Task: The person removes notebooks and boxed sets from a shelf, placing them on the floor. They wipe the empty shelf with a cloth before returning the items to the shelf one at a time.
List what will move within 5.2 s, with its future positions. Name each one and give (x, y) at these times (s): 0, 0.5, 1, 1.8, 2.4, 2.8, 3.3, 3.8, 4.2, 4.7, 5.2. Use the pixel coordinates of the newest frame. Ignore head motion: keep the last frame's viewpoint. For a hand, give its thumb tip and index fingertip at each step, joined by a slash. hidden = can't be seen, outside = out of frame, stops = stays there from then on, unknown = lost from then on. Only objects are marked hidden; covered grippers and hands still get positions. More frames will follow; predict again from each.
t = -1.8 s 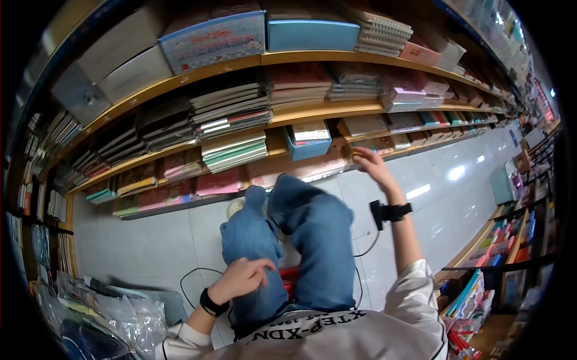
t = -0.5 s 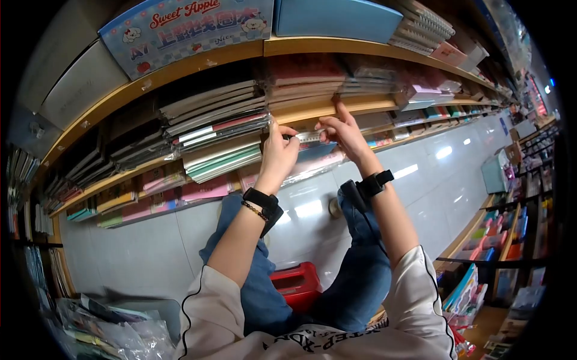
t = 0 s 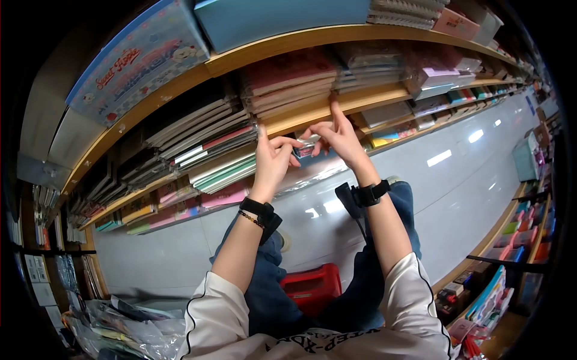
left hand: (287, 142)/(264, 117) (292, 154)/(257, 123) (287, 148)/(255, 119) (288, 154)/(257, 122) (284, 157)/(257, 122) (274, 159)/(262, 130) (276, 153)/(246, 115) (278, 157)/(254, 117) (287, 168)/(262, 129) (287, 159)/(258, 126) (277, 161)/(259, 123)
right hand: (317, 124)/(337, 98) (328, 131)/(339, 98) (326, 124)/(335, 98) (329, 129)/(335, 101) (332, 119)/(333, 95) (340, 111)/(353, 89) (329, 101)/(344, 75) (334, 111)/(346, 83) (333, 119)/(347, 90) (334, 105)/(335, 93) (337, 101)/(335, 96)

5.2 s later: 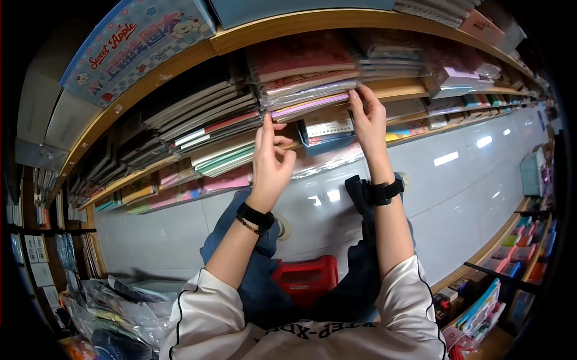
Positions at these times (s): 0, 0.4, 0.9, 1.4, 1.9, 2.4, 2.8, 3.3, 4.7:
stack of pink spiral notebooks: (305, 72) (304, 72) (314, 89) (318, 98) (331, 137) (331, 222) (313, 199) (304, 202) (305, 205)
left hand: (283, 149)/(267, 108) (293, 151)/(267, 110) (294, 173)/(283, 145) (249, 117)/(277, 115) (294, 168)/(274, 136) (314, 224)/(319, 225) (295, 204)/(299, 208) (288, 213)/(290, 211) (347, 89)/(333, 93)
right hand: (352, 91)/(351, 85) (348, 102)/(352, 80) (373, 136)/(370, 107) (397, 95)/(367, 91) (376, 160)/(364, 138) (353, 226)/(346, 226) (333, 200)/(328, 199) (323, 203)/(321, 202) (421, 87)/(418, 74)

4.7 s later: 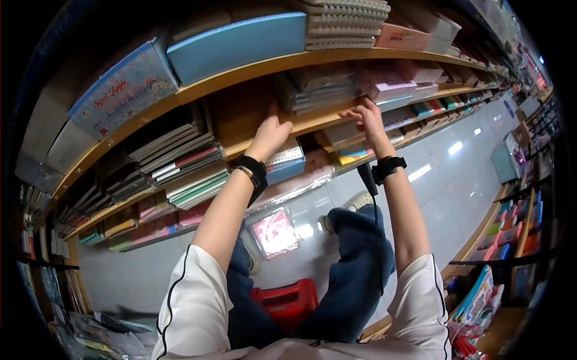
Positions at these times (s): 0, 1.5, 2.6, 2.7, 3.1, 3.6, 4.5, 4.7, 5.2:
stack of lavender-blue spiral notebooks: (320, 88) (306, 125) (338, 232) (336, 237) (326, 212) (316, 215) stops
left hand: (289, 120)/(279, 126) (258, 134)/(261, 128) (333, 237)/(299, 222) (333, 240)/(302, 228) (321, 217)/(301, 218) (307, 229)/(300, 226) outside unknown
right hand: (356, 107)/(354, 96) (364, 135)/(345, 129) (353, 250)/(345, 246) (352, 254)/(345, 254) (340, 223)/(338, 225) (326, 226)/(323, 226) (403, 258)/(402, 243) (395, 265)/(396, 250) (420, 280)/(421, 265)

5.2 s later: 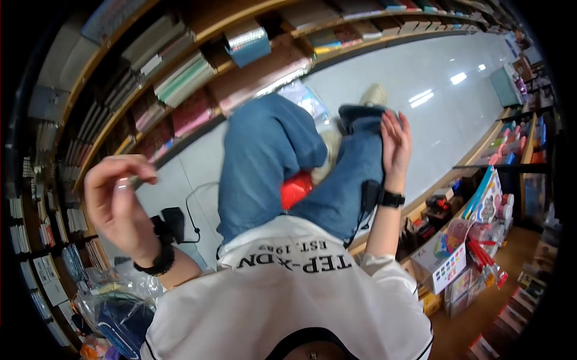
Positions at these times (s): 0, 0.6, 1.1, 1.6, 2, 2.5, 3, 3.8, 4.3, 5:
purple and blue boxed sets: outside outside outside outside (347, 47) (340, 86) (327, 83) stops
left hand: (123, 179)/(123, 159) (331, 23)/(333, 18) outside outside (327, 52)/(332, 59) (339, 88)/(338, 95) (325, 89)/(326, 94) (336, 94)/(336, 97) (295, 59)/(297, 56) outside
right hand: (400, 124)/(398, 110) (425, 154)/(427, 144) (413, 136)/(415, 129) (417, 148)/(418, 140) (416, 157)/(418, 149) (419, 151)/(422, 147) (423, 144)/(424, 140) (417, 140)/(417, 131) (401, 149)/(398, 141) (454, 73)/(448, 66)

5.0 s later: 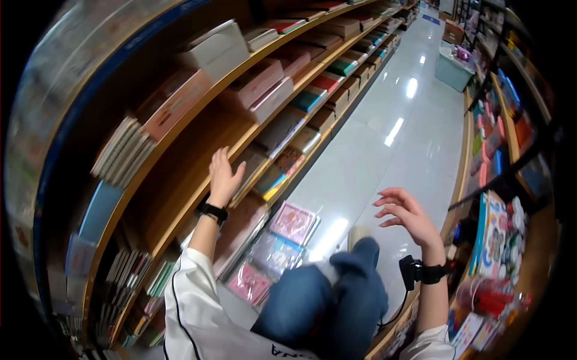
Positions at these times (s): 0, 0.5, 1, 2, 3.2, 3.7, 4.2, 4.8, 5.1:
pink boxed sets with cartoon girl: (262, 90) (262, 90) (262, 90) (265, 94) (268, 96) (331, 112) (337, 170) (318, 193) (316, 186)
left hand: (242, 162)/(226, 145) (241, 155)/(232, 142) (242, 151)/(233, 142) (259, 113)/(245, 116) (271, 120)/(253, 114) (344, 134)/(302, 133) (330, 173)/(332, 178) (314, 206)/(307, 205) (285, 145)/(284, 137)
right hand: (390, 204)/(382, 193) (329, 134)/(323, 135) (290, 79)/(288, 78) (281, 68)/(283, 85) (291, 69)/(289, 82) (369, 103)/(354, 105) (363, 167)/(358, 170) (338, 195)/(344, 193) (387, 213)/(397, 229)

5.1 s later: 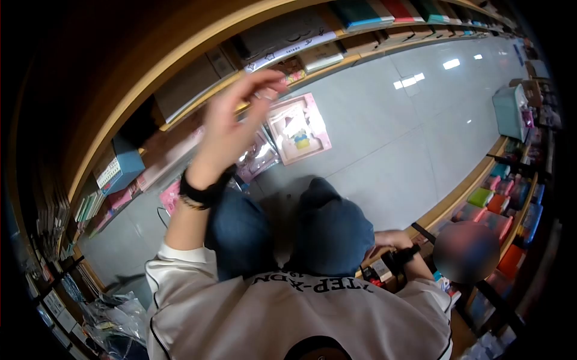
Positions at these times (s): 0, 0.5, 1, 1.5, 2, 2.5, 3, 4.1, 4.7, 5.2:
pink boxed set with shell motif: outside outside outside outside outside outside (422, 60) (341, 118) (336, 116) (336, 116)
red plastic stool: (201, 281) (201, 281) (201, 281) (201, 281) (201, 281) (201, 281) (201, 281) (201, 281) (201, 281) (203, 296)
left hand: (271, 97)/(278, 75) (211, 28)/(181, 1) (208, 24)/(176, 4) (213, 28)/(182, 8) (215, 29)/(187, 7) (212, 29)/(181, 10) (207, 28)/(180, 10) (212, 29)/(185, 57) (186, 46)/(187, 44) (223, 260)/(223, 259)
right hand: (359, 237)/(357, 249) (370, 269)/(370, 262) (455, 83)/(457, 79) outside outside outside (458, 108)/(443, 99) (351, 136)/(347, 137) (188, 22)/(198, 6) (199, 42)/(195, 15)

